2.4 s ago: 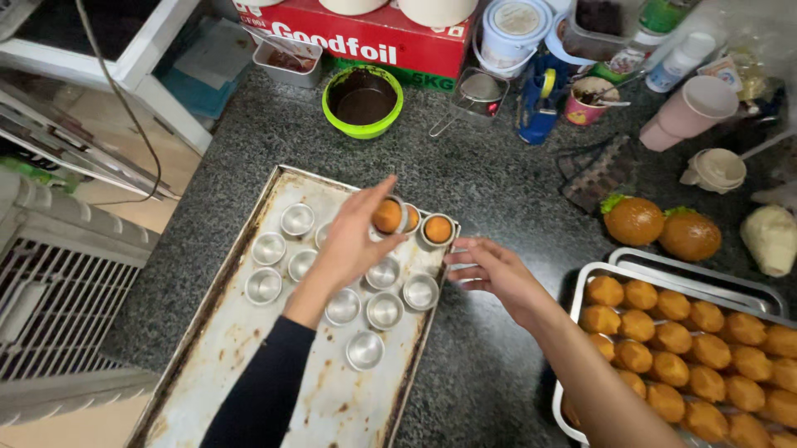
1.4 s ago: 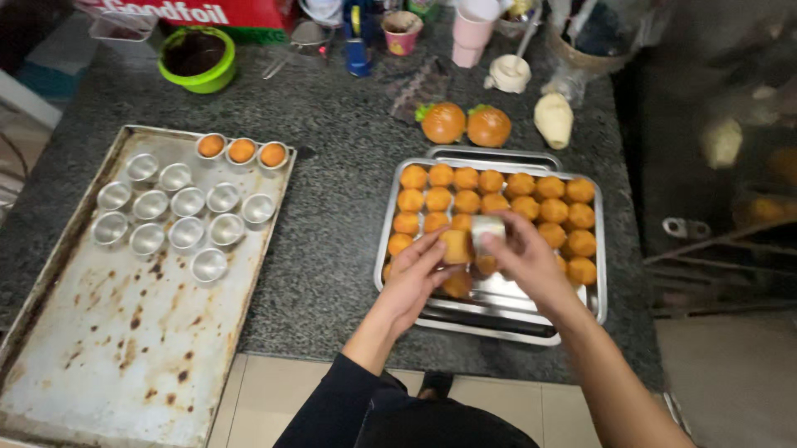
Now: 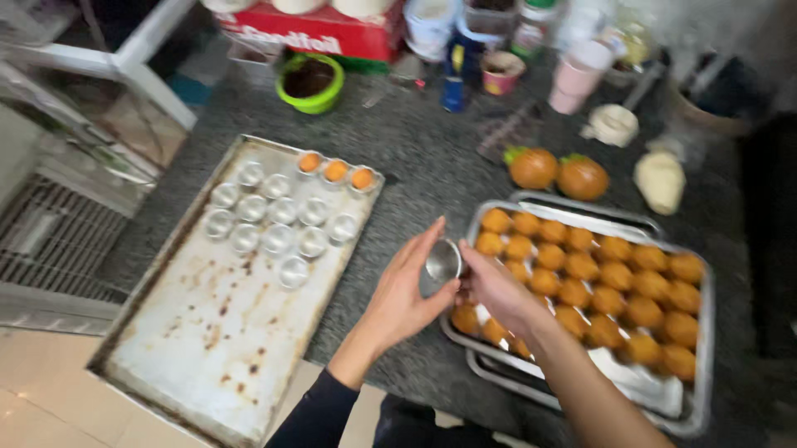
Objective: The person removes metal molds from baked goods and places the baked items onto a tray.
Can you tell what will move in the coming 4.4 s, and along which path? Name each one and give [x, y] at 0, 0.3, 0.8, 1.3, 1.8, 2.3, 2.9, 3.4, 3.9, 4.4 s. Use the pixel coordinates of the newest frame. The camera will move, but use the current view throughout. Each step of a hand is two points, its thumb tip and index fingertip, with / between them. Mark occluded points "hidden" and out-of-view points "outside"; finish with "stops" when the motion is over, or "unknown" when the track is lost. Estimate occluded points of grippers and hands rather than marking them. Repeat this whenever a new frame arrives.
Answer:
small round metal mold: [443, 260] [317, 194] [274, 160] [270, 155] stops
small round metal mold: [309, 164] [309, 164] [309, 164] [313, 170] [351, 168] [495, 232] [683, 328] [672, 338] [473, 262] [288, 174]
small golden cake: [309, 162] [309, 162] [309, 162] [313, 169] [344, 169] [449, 242] [595, 342] [596, 357] stops
left hand: [456, 288]/[441, 218] [321, 203]/[297, 153] [274, 166]/[261, 123] [302, 172]/[312, 132] [341, 175]/[331, 123] [471, 220]/[493, 223] [621, 368]/[612, 308] [628, 388]/[631, 324] [499, 285]/[486, 221] [293, 181]/[282, 135]
right hand: [463, 242]/[440, 264] [362, 194]/[344, 210] [364, 170]/[355, 182] [367, 171]/[358, 180] [375, 164]/[367, 166] [486, 238]/[495, 210] [724, 337]/[703, 324] [716, 346]/[694, 335] [496, 250]/[483, 239] [379, 189]/[379, 187]

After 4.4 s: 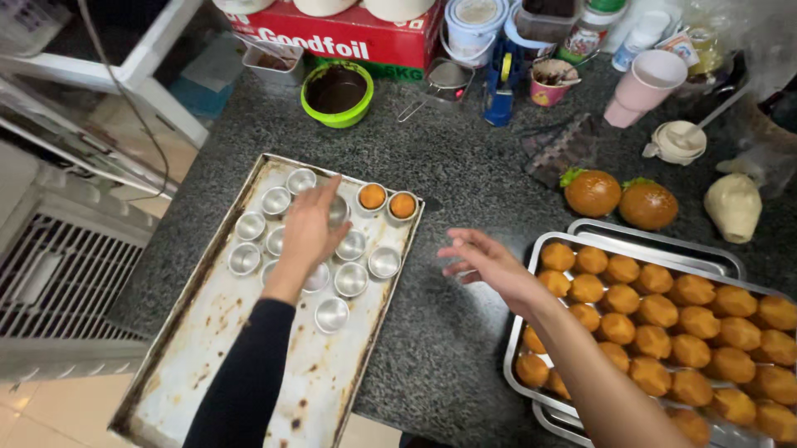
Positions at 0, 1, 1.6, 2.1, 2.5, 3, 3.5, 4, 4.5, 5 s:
small round metal mold: [335, 209] [334, 186] stops
small round metal mold: [371, 198] [390, 203] [558, 272] outside outside outside [529, 290] [363, 201] stops
small round metal mold: [401, 208] [401, 208] [401, 208] [401, 208] [401, 208] [401, 208] [401, 208] [401, 208] [408, 208] [489, 233]
small golden cake: [371, 195] [385, 203] [537, 279] [721, 374] outside [735, 431] stops
small golden cake: [401, 205] [401, 205] [401, 205] [401, 205] [401, 205] [401, 205] [401, 205] [401, 205] [408, 207] [484, 232]
left hand: [349, 226]/[338, 175] [395, 221]/[386, 165] [548, 276]/[551, 252] [761, 410]/[755, 358] outside outside [575, 338]/[558, 268] [369, 216]/[369, 170] [407, 222]/[418, 175] [495, 258]/[486, 195]
right hand: [458, 242]/[449, 233] [462, 218]/[458, 213] [576, 280]/[565, 256] outside outside outside [574, 295]/[544, 278] [482, 229]/[472, 230] [484, 226]/[474, 231] [513, 222]/[490, 214]

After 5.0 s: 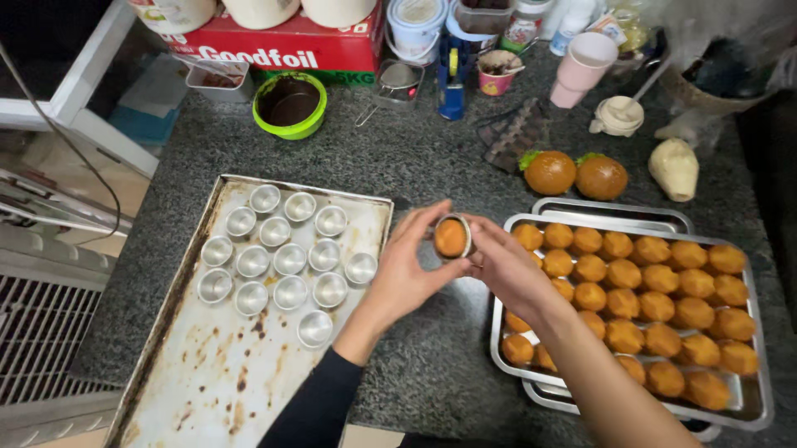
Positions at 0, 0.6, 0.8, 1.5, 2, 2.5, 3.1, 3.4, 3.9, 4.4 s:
small round metal mold: [455, 236] [697, 320] [780, 347] outside [683, 342] [347, 263] [362, 222] [370, 223] stops
small golden cake: [630, 371] [630, 371] [630, 371] [630, 371] [630, 371] [630, 371] [630, 371] [630, 371] [630, 371] [644, 384]
small golden cake: [706, 389] [706, 389] [706, 389] [706, 389] [706, 389] [706, 389] [706, 389] [706, 389] [706, 389] [722, 375]
small golden cake: [450, 236] [665, 325] [730, 352] outside [773, 403] [741, 398] [741, 398] [741, 398] [741, 398] [771, 374]
left hand: [462, 263]/[445, 203] [692, 339]/[709, 323] [762, 370]/[757, 342] outside outside [373, 288]/[341, 233] [377, 230]/[365, 184] [507, 208]/[510, 185] [628, 210]/[614, 211] [609, 197]/[590, 225]
right hand: [475, 225]/[453, 218] [759, 366]/[770, 326] outside outside [749, 336]/[698, 323] [464, 269]/[450, 266] [501, 251]/[489, 248] [666, 309]/[650, 298] [697, 420]/[658, 401] [730, 403]/[685, 376]

